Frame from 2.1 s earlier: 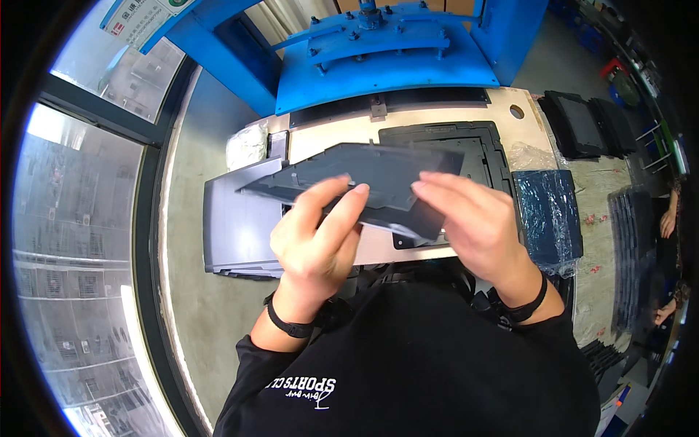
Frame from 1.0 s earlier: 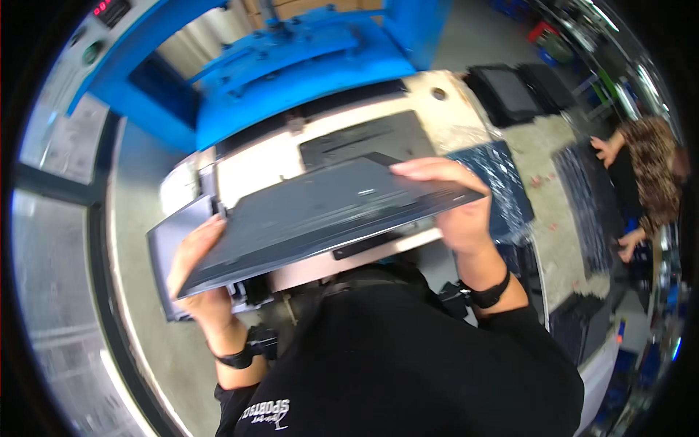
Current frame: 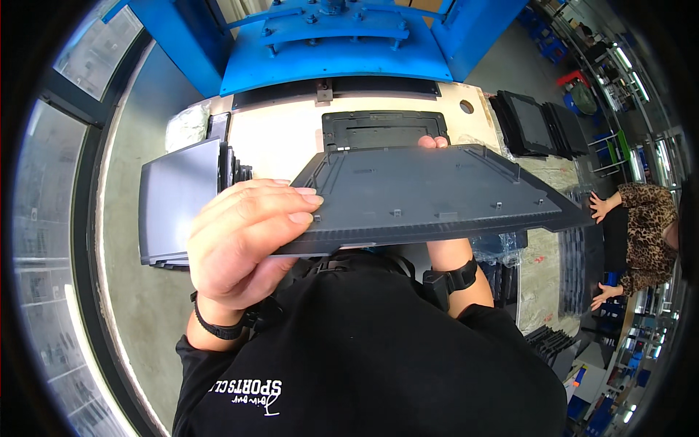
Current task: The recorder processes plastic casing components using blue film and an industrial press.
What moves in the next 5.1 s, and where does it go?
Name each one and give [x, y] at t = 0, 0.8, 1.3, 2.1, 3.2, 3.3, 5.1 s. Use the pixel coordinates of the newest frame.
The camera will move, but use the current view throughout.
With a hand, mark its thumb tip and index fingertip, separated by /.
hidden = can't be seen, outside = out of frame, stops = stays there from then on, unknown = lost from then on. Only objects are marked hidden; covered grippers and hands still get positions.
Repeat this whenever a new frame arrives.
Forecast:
dark gray plastic casing panel: [421, 194] [399, 168] [378, 169] [464, 191] [530, 122] stops
clear plastic wrap: [498, 244] [498, 244] [498, 244] [498, 244] [498, 244] [498, 244] [470, 220]
left hand: [303, 243]/[299, 214] [287, 248]/[286, 249] [266, 250]/[272, 245] [457, 167]/[455, 166] [350, 220]/[345, 221] [345, 215]/[340, 215] [476, 194]/[488, 189]
right hand: [428, 167]/[405, 164] [570, 226]/[555, 223] [488, 201]/[460, 197] [503, 262]/[499, 242] [514, 166]/[518, 159] [503, 181]/[512, 166] [485, 194]/[488, 196]

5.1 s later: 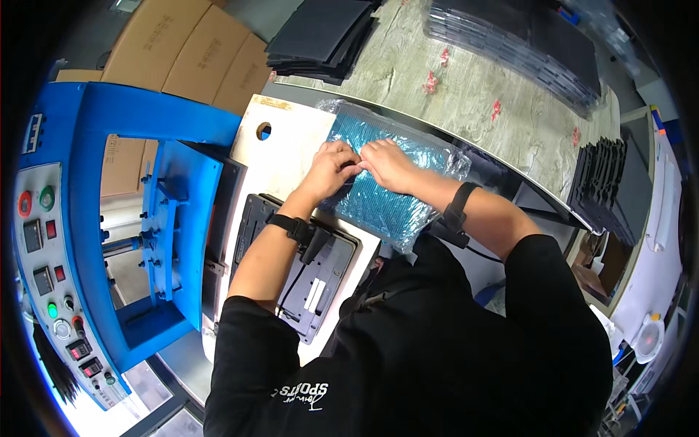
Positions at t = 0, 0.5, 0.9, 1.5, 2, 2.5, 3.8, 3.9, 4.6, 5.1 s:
clear plastic wrap: [391, 184] [390, 182] [383, 172] [386, 175] [397, 180] [428, 187] [374, 168] [370, 165] [352, 161] [343, 154]
left hand: [358, 175]/[359, 155] [354, 172]/[351, 167] [328, 160]/[324, 159] [366, 182]/[351, 144] [386, 194]/[347, 139] [378, 184]/[344, 136] [316, 157]/[308, 165] [306, 148]/[301, 160] [301, 151]/[295, 155] [301, 134]/[309, 144]
right hand: [361, 165]/[366, 161] [365, 165]/[368, 154] [395, 116]/[400, 118] [398, 215]/[387, 183] [434, 235]/[446, 228] [465, 279]/[477, 280] [319, 151]/[317, 146] [304, 139]/[310, 138] [313, 108]/[305, 104] [311, 100]/[309, 100]

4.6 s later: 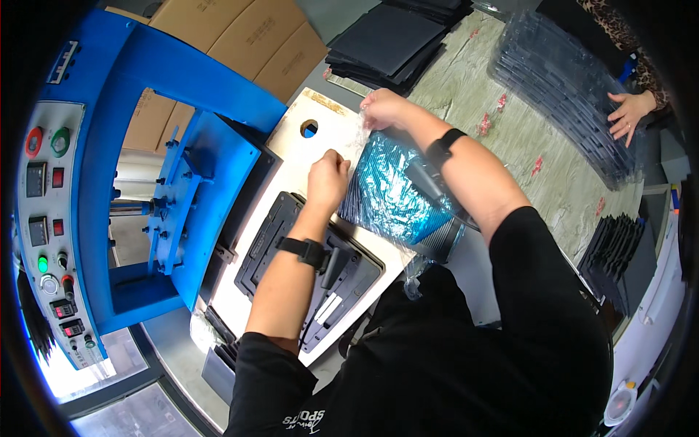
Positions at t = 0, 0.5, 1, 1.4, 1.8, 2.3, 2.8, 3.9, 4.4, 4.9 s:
stack of ribbed casing panels with blue film: [402, 194] [402, 194] [402, 194] [402, 194] [411, 186] [434, 206] [432, 207] [499, 208] [516, 213] [442, 183]
clear plastic wrap: [393, 184] [386, 177] [334, 196] [399, 268] [403, 269] [408, 270] [417, 274] [395, 286] [380, 235] [428, 280]
blue protective film sheet: [398, 191] [398, 191] [398, 191] [398, 191] [398, 191] [433, 202] [430, 193] [401, 209] [410, 195] [427, 313]
torn piece of clear plastic wrap: hidden hidden [391, 98] [439, 96] [439, 96] [439, 96] [439, 96] [439, 96] [439, 96] hidden
left hand: [346, 161]/[338, 163] [350, 143]/[355, 155] [321, 169]/[312, 182] [342, 180]/[323, 186] [354, 173]/[344, 172] [372, 184]/[369, 177] [439, 225]/[428, 218] [421, 174]/[433, 167] [398, 193]/[389, 160] [435, 300]/[434, 294]
right hand: [365, 118]/[357, 112] [365, 110]/[363, 109] [398, 94]/[403, 94] [488, 199]/[493, 194] [446, 220]/[444, 214] [474, 230]/[470, 219] [463, 230]/[466, 221] [550, 248]/[526, 236] [574, 257]/[556, 237] [494, 196]/[482, 188]

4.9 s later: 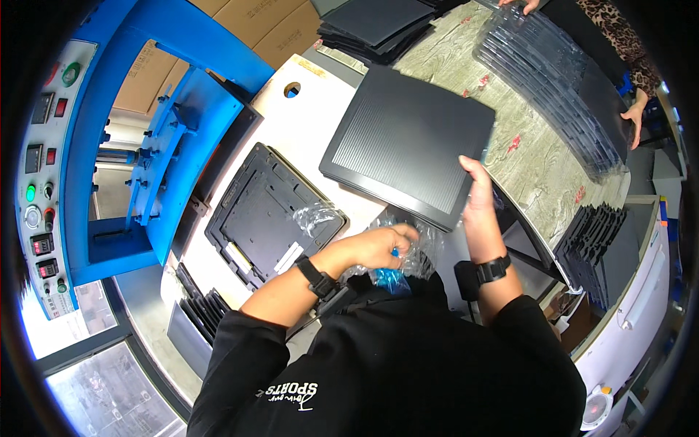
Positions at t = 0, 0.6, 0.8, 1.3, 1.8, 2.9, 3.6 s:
stack of ribbed casing panels with blue film: [410, 142] [359, 163] stops
clear plastic wrap: [393, 243] [297, 261] [330, 255] [375, 275] hidden [292, 236] hidden
blue protective film sheet: [390, 276] [237, 278] [292, 263] [375, 307] hidden [297, 247] hidden
blue film scrap: hidden hidden hidden [383, 233] [383, 233] [410, 244] hidden
left hand: [399, 261]/[398, 255] [246, 271]/[276, 255] [279, 272]/[297, 270] [387, 320]/[383, 282] [313, 216]/[302, 207] [402, 246]/[400, 243] [328, 229]/[322, 236]
right hand: [463, 161]/[452, 155] [402, 177]/[408, 194] [398, 252]/[396, 208] [376, 307]/[368, 302] [407, 314]/[409, 312] [435, 305]/[436, 302] [431, 322]/[432, 321]

